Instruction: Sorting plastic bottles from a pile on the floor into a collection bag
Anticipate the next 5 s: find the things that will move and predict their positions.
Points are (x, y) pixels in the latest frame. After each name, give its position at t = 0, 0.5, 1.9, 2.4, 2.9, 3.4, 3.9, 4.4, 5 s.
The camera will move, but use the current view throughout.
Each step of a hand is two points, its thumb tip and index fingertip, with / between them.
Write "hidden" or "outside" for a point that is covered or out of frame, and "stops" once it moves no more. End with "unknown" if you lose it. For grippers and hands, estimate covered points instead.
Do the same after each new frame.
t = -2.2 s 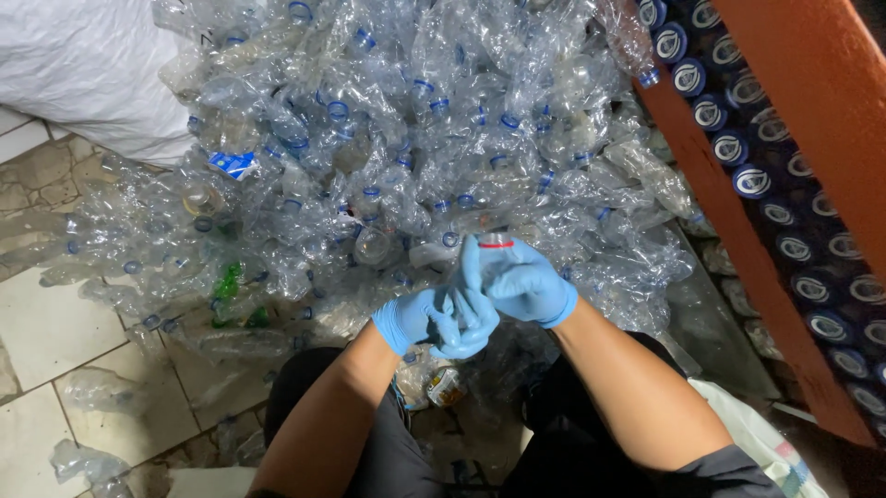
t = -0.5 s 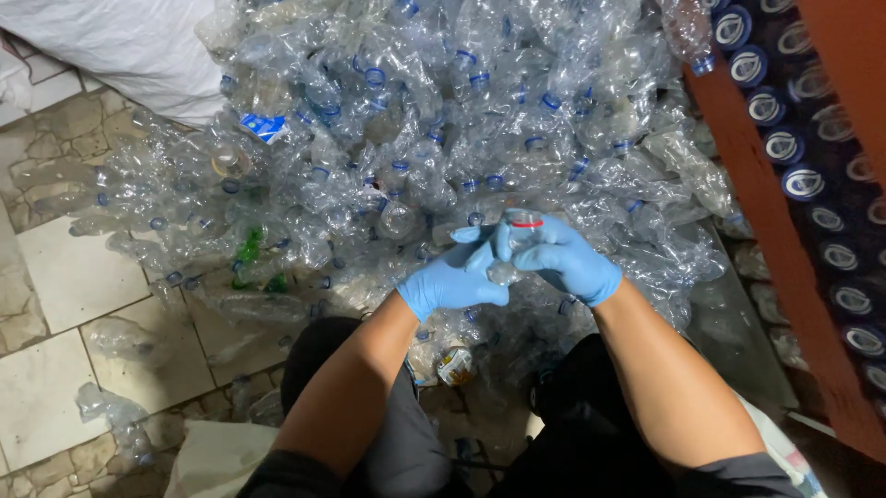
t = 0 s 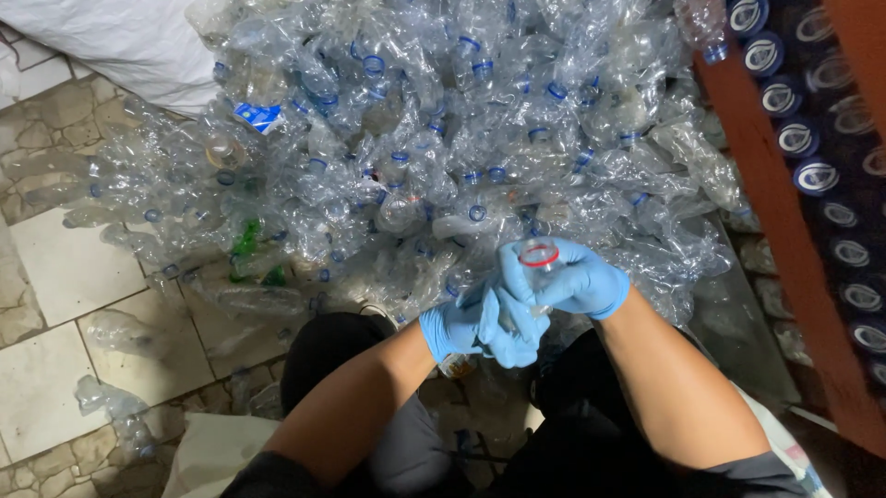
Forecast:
clear plastic bottle with red neck ring: (529, 288) (529, 243) (518, 241) (505, 267) outside hidden hidden hidden hidden
left hand: (532, 263)/(509, 289) (528, 309)/(501, 299) (543, 270)/(533, 218) (546, 316)/(520, 255) outside outside outside/(256, 476) (462, 288)/(455, 269) (461, 294)/(438, 254)
right hand: (536, 306)/(528, 296) (519, 242)/(498, 244) (495, 246)/(482, 222) (488, 269)/(476, 250) (453, 276)/(477, 244) (488, 303)/(493, 286) (507, 302)/(509, 278) (500, 279)/(483, 250) (502, 252)/(506, 230)

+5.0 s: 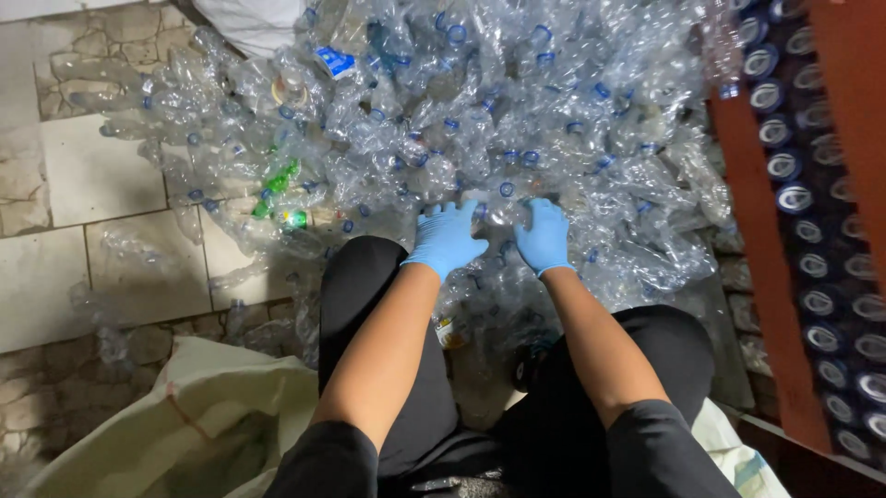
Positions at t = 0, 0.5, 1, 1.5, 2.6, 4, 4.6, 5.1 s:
clear plastic bottle with blue neck ring: (498, 221) (514, 237) (533, 245) (548, 256) (556, 261) (544, 264) (533, 228) (527, 268)
left hand: (488, 241)/(472, 206) (522, 274)/(503, 242) (535, 303)/(526, 262) (524, 298)/(532, 266) (533, 321)/(549, 299) (528, 286)/(539, 292) (511, 250)/(520, 202) (519, 313)/(524, 304)
right hand: (520, 225)/(527, 207) (540, 229)/(508, 244) (553, 252)/(544, 221) (570, 217)/(560, 208) (577, 228)/(567, 224) (567, 248)/(555, 238) (563, 202)/(568, 203) (524, 256)/(524, 242)

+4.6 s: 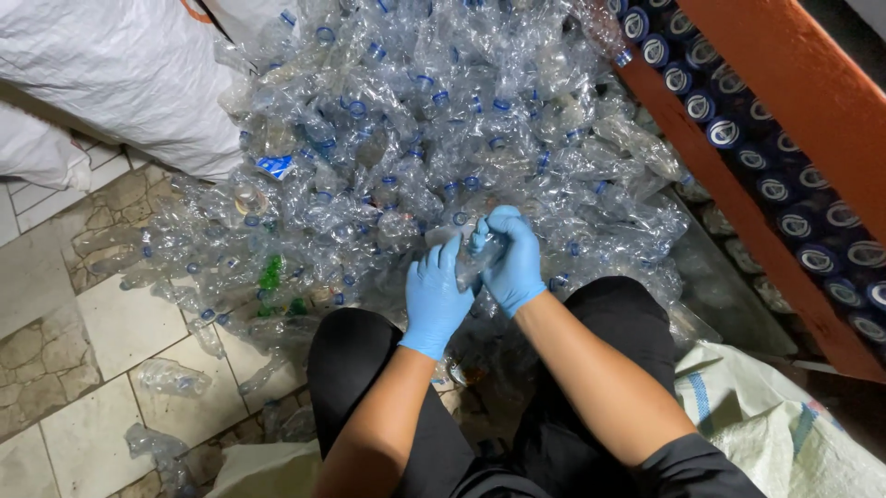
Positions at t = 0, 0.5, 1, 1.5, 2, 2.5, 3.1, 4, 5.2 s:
clear plastic bottle with blue neck ring: (478, 255) (479, 296) (477, 356) (483, 266) (467, 249) (465, 296) (461, 342) (480, 269) (490, 268)
left hand: (470, 281)/(456, 236) (491, 340)/(492, 330) (480, 406)/(491, 377) (501, 302)/(481, 259) (453, 274)/(442, 240) (480, 332)/(476, 312) (501, 386)/(495, 365) (506, 305)/(486, 278) (490, 300)/(496, 297)
right hand: (493, 223)/(499, 222) (465, 288)/(463, 275) (488, 361)/(474, 344) (475, 225)/(481, 227) (475, 221)/(484, 224) (447, 302)/(447, 286) (464, 345)/(453, 328) (464, 241)/(468, 240) (471, 231)/(478, 229)

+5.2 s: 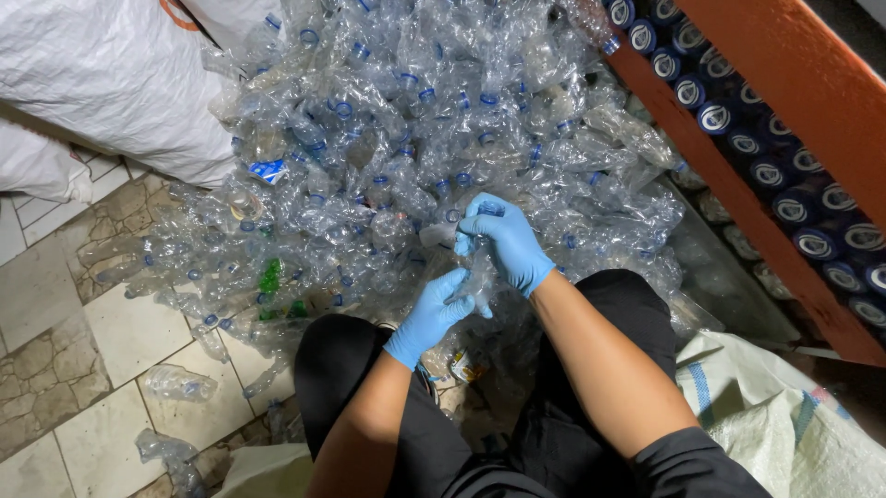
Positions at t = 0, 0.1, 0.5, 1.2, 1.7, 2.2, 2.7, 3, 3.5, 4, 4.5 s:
clear plastic bottle with blue neck ring: (478, 263) (479, 268) (479, 263) (441, 228) (433, 228) (448, 248) (441, 247) (429, 255) (428, 314) (437, 261) (427, 265)
left hand: (479, 295)/(486, 291) (472, 294)/(481, 296) (484, 302)/(485, 293) (461, 267)/(436, 236) (438, 236)/(390, 176) (447, 210)/(431, 189) (439, 208)/(430, 203) (423, 216)/(417, 214) (417, 301)/(422, 279) (450, 225)/(439, 221) (402, 215)/(405, 204)
right hand: (457, 226)/(464, 224) (453, 233)/(461, 231) (452, 231)/(460, 227) (449, 226)/(452, 187) (425, 252)/(419, 255) (451, 285)/(433, 253) (434, 274)/(445, 250) (444, 280)/(433, 252) (456, 342)/(430, 321) (431, 294)/(424, 272) (438, 266)/(426, 255)

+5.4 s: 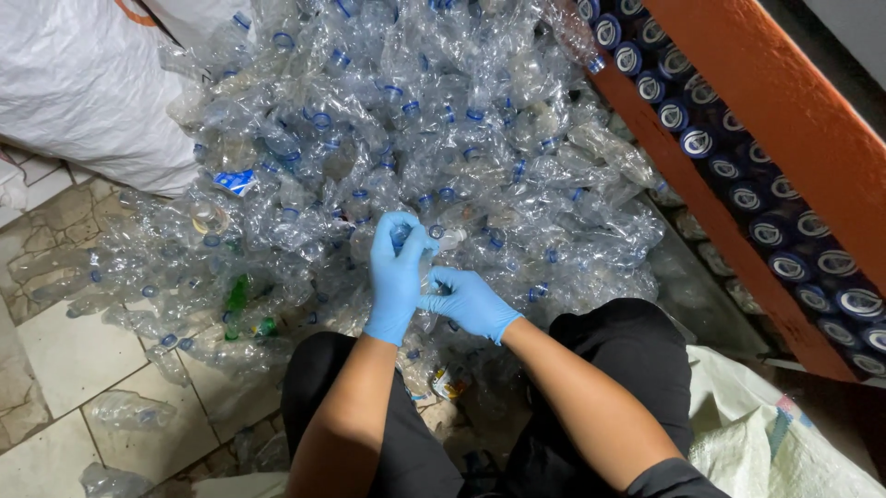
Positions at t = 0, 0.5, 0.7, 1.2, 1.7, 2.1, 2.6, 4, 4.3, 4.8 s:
clear plastic bottle with blue neck ring: (422, 274) (426, 270) (428, 264) (414, 287) (423, 273) (423, 269) (427, 265) (472, 253) (478, 278) (474, 283)
left hand: (422, 229)/(418, 228) (435, 227)/(427, 220) (425, 223)/(422, 219) (400, 243)/(400, 228) (427, 228)/(429, 243) (425, 225)/(418, 229) (439, 230)/(426, 220) (470, 275)/(466, 263) (493, 316)/(479, 308) (498, 320)/(483, 313)
right hand: (413, 302)/(433, 297) (418, 304)/(442, 292) (424, 296)/(443, 280) (426, 287)/(413, 283) (426, 302)/(424, 294) (420, 294)/(423, 278) (409, 291)/(424, 272) (465, 249)/(468, 218) (483, 296)/(462, 264) (485, 301)/(458, 273)

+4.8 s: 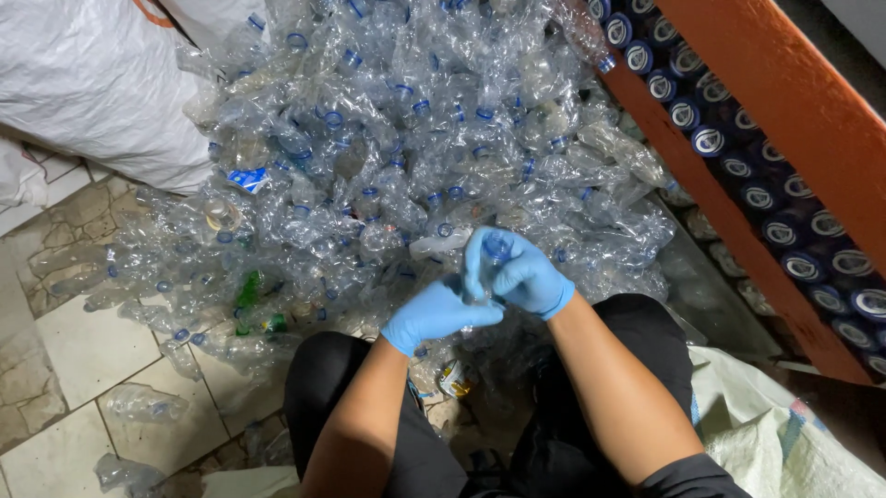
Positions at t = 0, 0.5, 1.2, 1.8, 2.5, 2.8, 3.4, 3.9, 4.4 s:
clear plastic bottle with blue neck ring: (482, 279) (498, 235) (486, 268) (486, 285) (480, 284) (489, 246) (476, 265) (478, 287) (481, 272)
left hand: (505, 317)/(491, 310) (489, 262)/(470, 218) (491, 295)/(478, 291) (497, 315)/(485, 310) (503, 319)/(490, 302) (488, 284)/(464, 230) (480, 290)/(465, 278) (495, 314)/(487, 296) (508, 301)/(495, 285)
right hand: (493, 297)/(467, 269) (513, 205)/(520, 192) (486, 281)/(475, 242) (483, 309)/(471, 274) (472, 308)/(464, 271) (497, 207)/(510, 202) (471, 268)/(471, 239) (474, 305)/(464, 274) (467, 266)/(464, 247)

